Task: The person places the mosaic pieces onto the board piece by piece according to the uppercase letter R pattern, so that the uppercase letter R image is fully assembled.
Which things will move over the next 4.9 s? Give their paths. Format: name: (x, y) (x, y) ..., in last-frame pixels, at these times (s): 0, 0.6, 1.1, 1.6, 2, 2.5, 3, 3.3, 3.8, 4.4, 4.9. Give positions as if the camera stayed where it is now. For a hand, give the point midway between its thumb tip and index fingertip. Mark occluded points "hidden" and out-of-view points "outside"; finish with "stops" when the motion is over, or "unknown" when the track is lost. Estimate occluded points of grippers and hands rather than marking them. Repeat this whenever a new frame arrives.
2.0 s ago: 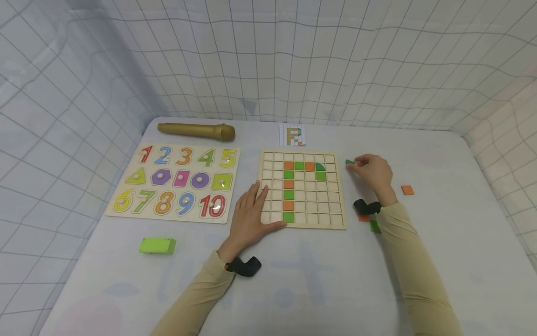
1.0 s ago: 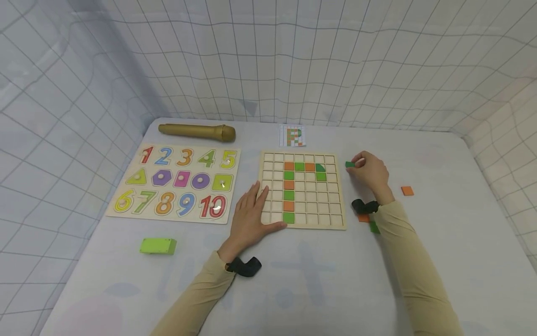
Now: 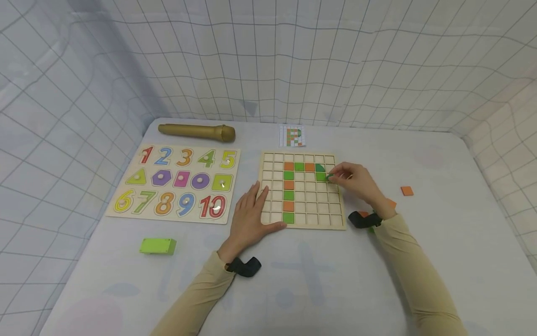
dark green quarter-circle tile: (330, 175) (324, 187) stops
right hand: (321, 177) (314, 184) (312, 184) (310, 185) (310, 186) (310, 186) (318, 181) (335, 169) (381, 158) (405, 164) (404, 176)

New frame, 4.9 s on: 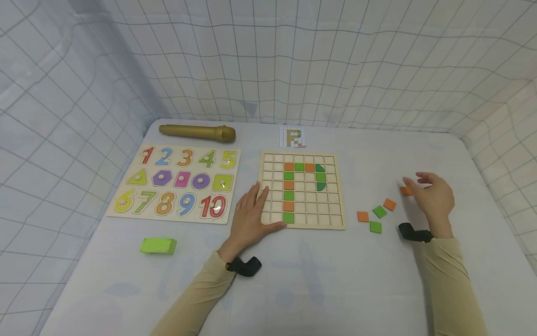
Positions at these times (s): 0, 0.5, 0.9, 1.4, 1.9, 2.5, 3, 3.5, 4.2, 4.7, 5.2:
orange square tile: (406, 191) (406, 192) (406, 190) (406, 189) (376, 172) (319, 179) (312, 185) stops
right hand: (403, 176) (397, 187) (397, 189) (397, 187) (366, 173) (309, 179) (302, 185) (302, 185) (301, 186) (323, 173) (369, 177)

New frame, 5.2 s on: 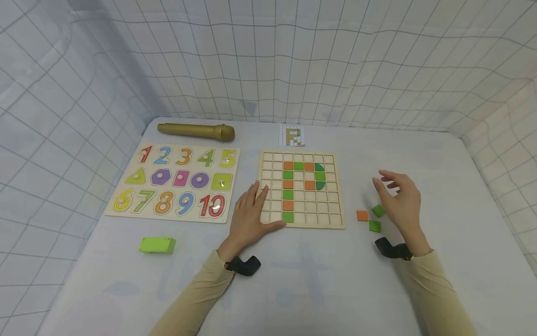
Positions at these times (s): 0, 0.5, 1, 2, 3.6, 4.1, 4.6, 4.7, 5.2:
green square tile: (378, 211) (378, 211) (378, 211) (379, 208) (299, 184) stops
right hand: (368, 177) (379, 191) (372, 202) (368, 209) (290, 182) (291, 184) (290, 185) (290, 185) (309, 172)

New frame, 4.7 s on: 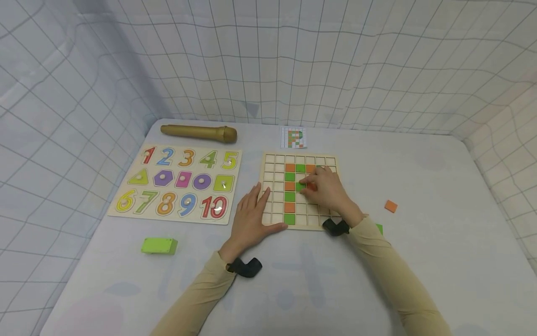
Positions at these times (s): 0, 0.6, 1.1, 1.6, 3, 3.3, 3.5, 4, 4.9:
orange square tile: (391, 206) (391, 206) (391, 206) (391, 206) (391, 206) (388, 206) (385, 206) (345, 192) (302, 196)
right hand: (292, 187) (311, 174) (351, 165) (386, 170) (381, 207) (380, 209) (377, 208) (336, 195) (293, 195)

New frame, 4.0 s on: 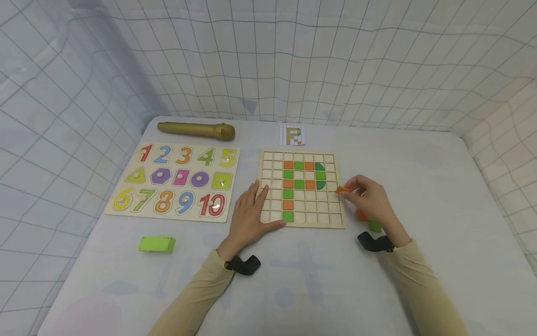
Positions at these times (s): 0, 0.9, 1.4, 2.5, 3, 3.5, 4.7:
orange square tile: (343, 189) (301, 193) stops
green square tile: (375, 226) (375, 226) (375, 226) (375, 226) (375, 226) (375, 225) (321, 209)
right hand: (335, 192) (292, 193) (293, 195) (367, 199) (365, 215) (365, 226) (314, 210)

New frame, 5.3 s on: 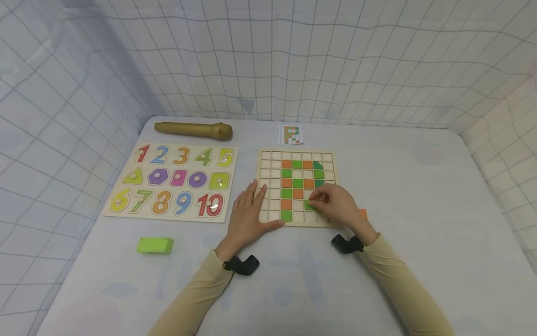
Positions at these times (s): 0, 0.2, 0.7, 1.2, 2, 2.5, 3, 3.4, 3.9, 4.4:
orange square tile: (363, 213) (363, 213) (363, 213) (363, 213) (363, 213) (363, 213) (361, 213) (362, 216) (351, 215) (327, 214)
right hand: (301, 203) (300, 205) (301, 207) (306, 198) (350, 190) (354, 200) (351, 213) (353, 217) (341, 218) (317, 216)

